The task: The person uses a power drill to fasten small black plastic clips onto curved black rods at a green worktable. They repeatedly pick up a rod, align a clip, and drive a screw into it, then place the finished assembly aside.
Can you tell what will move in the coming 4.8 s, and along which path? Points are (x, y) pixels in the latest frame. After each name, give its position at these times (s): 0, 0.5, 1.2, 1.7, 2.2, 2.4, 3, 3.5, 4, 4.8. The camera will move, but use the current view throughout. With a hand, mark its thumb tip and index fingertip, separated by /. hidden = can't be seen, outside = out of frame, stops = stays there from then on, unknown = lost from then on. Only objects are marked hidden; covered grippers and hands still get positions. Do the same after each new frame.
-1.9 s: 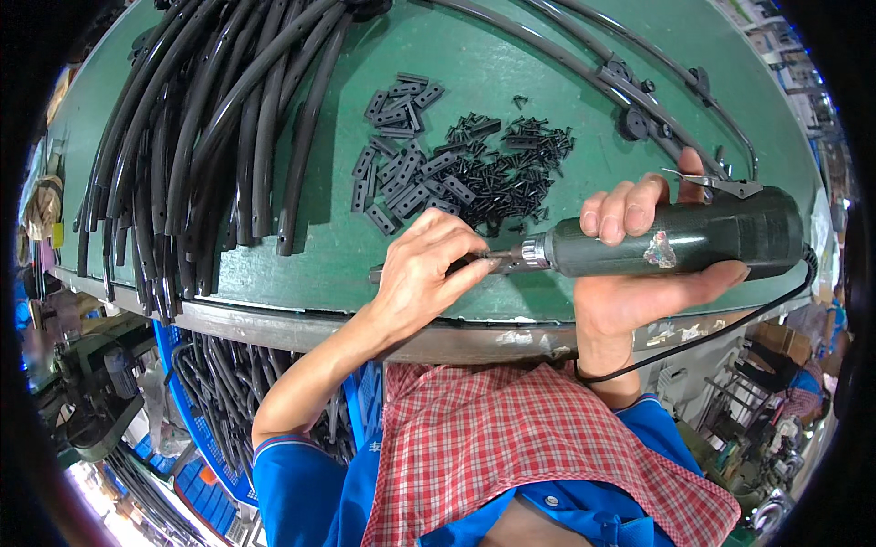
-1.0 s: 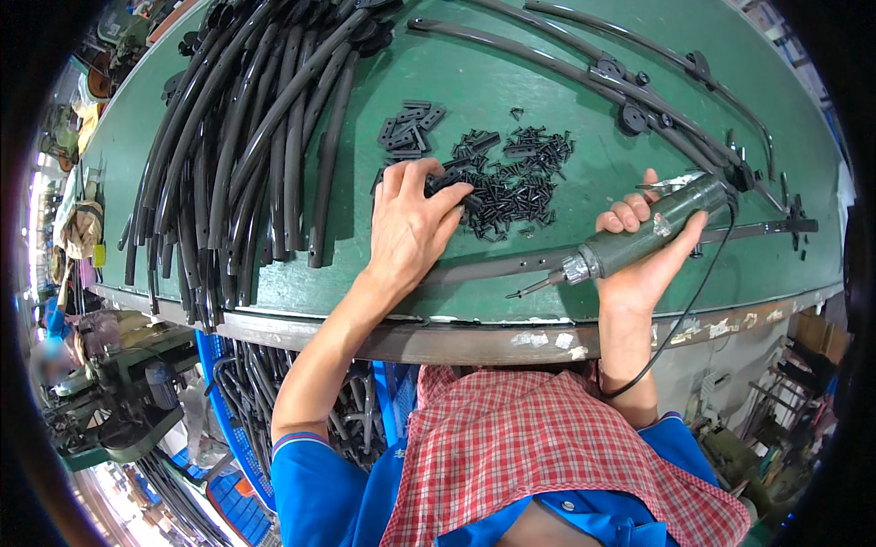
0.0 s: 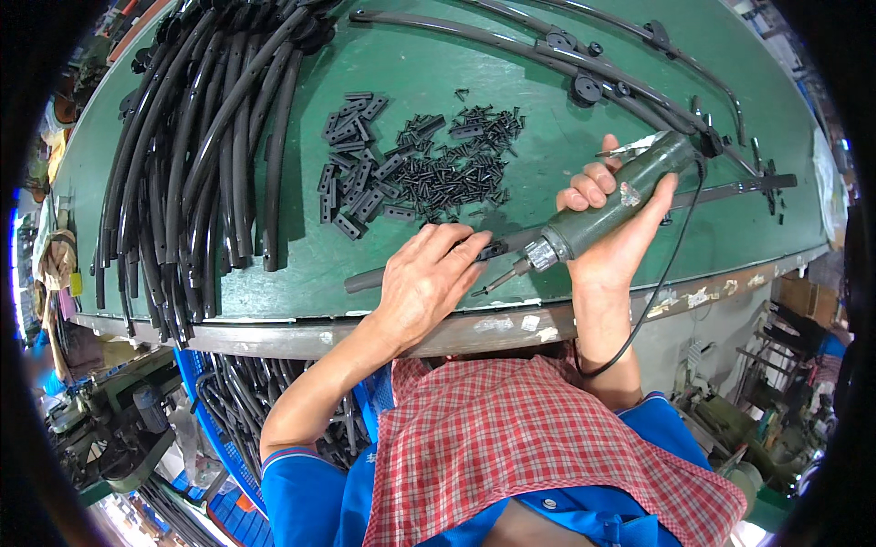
green power drill: (616, 202) (669, 253) (565, 262) (604, 180) (646, 225) (650, 228) (645, 234) (535, 267) (640, 239) (678, 267)
curved black rod: (545, 232) (555, 227) (525, 242) (540, 239) (539, 233) (544, 232) (544, 234) (515, 245) (546, 234) (557, 108)
small black screw: (479, 291) (481, 245) hidden hidden hidden hidden hidden hidden hidden hidden
small black screw: hidden hidden hidden hidden (482, 249) (485, 249) (457, 248) hidden hidden hidden
left hand: (476, 269)/(486, 234) (480, 266)/(485, 234) (482, 272)/(482, 241) (474, 259)/(469, 229) (472, 259)/(479, 239) (474, 258)/(480, 240) (476, 271)/(473, 236) (477, 270)/(472, 243) (478, 270)/(474, 242) (396, 225)/(403, 183)
right hand: (672, 178)/(614, 145) (751, 355)/(676, 120) (579, 309)/(507, 157) (684, 239)/(583, 89) (758, 294)/(666, 100) (758, 298)/(669, 107) (748, 325)/(651, 104) (501, 291)/(457, 223) (728, 321)/(638, 116) (717, 269)/(677, 219)

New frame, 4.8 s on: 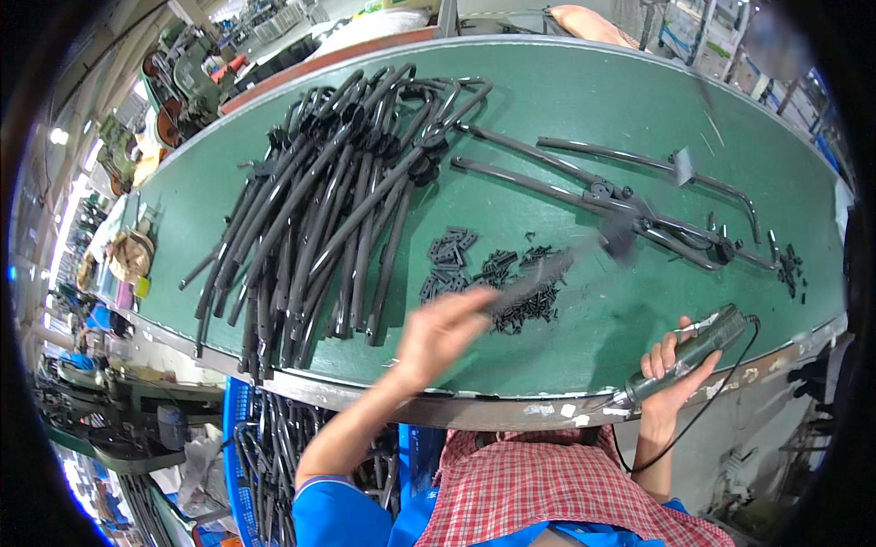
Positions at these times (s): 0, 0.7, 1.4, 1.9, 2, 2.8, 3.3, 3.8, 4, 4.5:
green power drill: (687, 356) (674, 356) (688, 369) (702, 306) (696, 282) (651, 295) (635, 307) (645, 315) stops
curved black rod: (691, 231) (676, 224) (716, 293) (616, 334) (617, 332) (588, 341) stops
small black screw: hidden hidden hidden hidden hidden hidden (520, 355) (542, 372) (532, 383) (536, 384)
left hand: (480, 323)/(489, 295) (524, 181)/(524, 170) (632, 314)/(620, 317) (484, 366)/(493, 340) (487, 362)/(497, 339) (509, 357)/(516, 318) (514, 363)/(521, 348) (499, 318)/(502, 299) (498, 260)/(497, 252) (504, 273)/(505, 260)
right hand: (720, 351)/(684, 318) (704, 351)/(676, 329) (712, 367)/(687, 338) (747, 311)/(705, 261) (734, 287)/(689, 239) (705, 293)/(648, 240) (696, 311)/(633, 248) (689, 299)/(647, 273) (682, 301)/(640, 279) (680, 302)/(639, 280)

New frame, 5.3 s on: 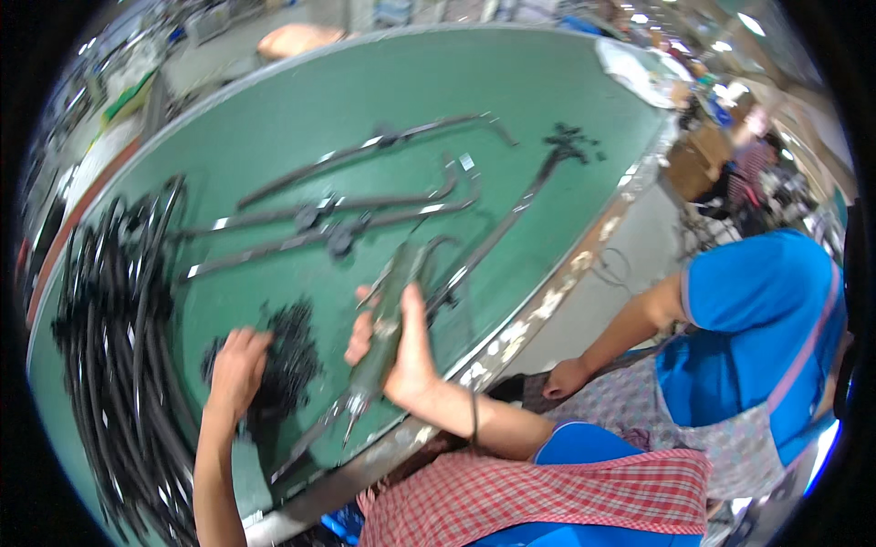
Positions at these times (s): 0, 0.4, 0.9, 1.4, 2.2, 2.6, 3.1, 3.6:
green power drill: (385, 325) (399, 326) (410, 323) (306, 439) (357, 339) (355, 353) (361, 354) (332, 391)
curved black rod: (424, 315) (424, 315) (410, 349) (389, 373) (362, 382) stops
small black plastic clip: hidden (271, 366) (336, 413) (341, 412) (333, 413) stops
small black screw: hidden hidden hidden hidden hidden (330, 411) (332, 411) (281, 435)
left hand: (263, 358)/(270, 340) (277, 384)/(268, 363) (341, 427)/(325, 412) (341, 427)/(329, 414) (329, 423)/(311, 402) (330, 421)/(325, 406) (333, 422)/(328, 405) (339, 430)/(325, 408)
right hand: (416, 284)/(361, 294) (430, 277)/(371, 291) (471, 286)/(374, 270) (366, 485)/(261, 388) (421, 340)/(312, 271) (425, 344)/(305, 280) (433, 346)/(315, 284) (409, 416)/(274, 313)

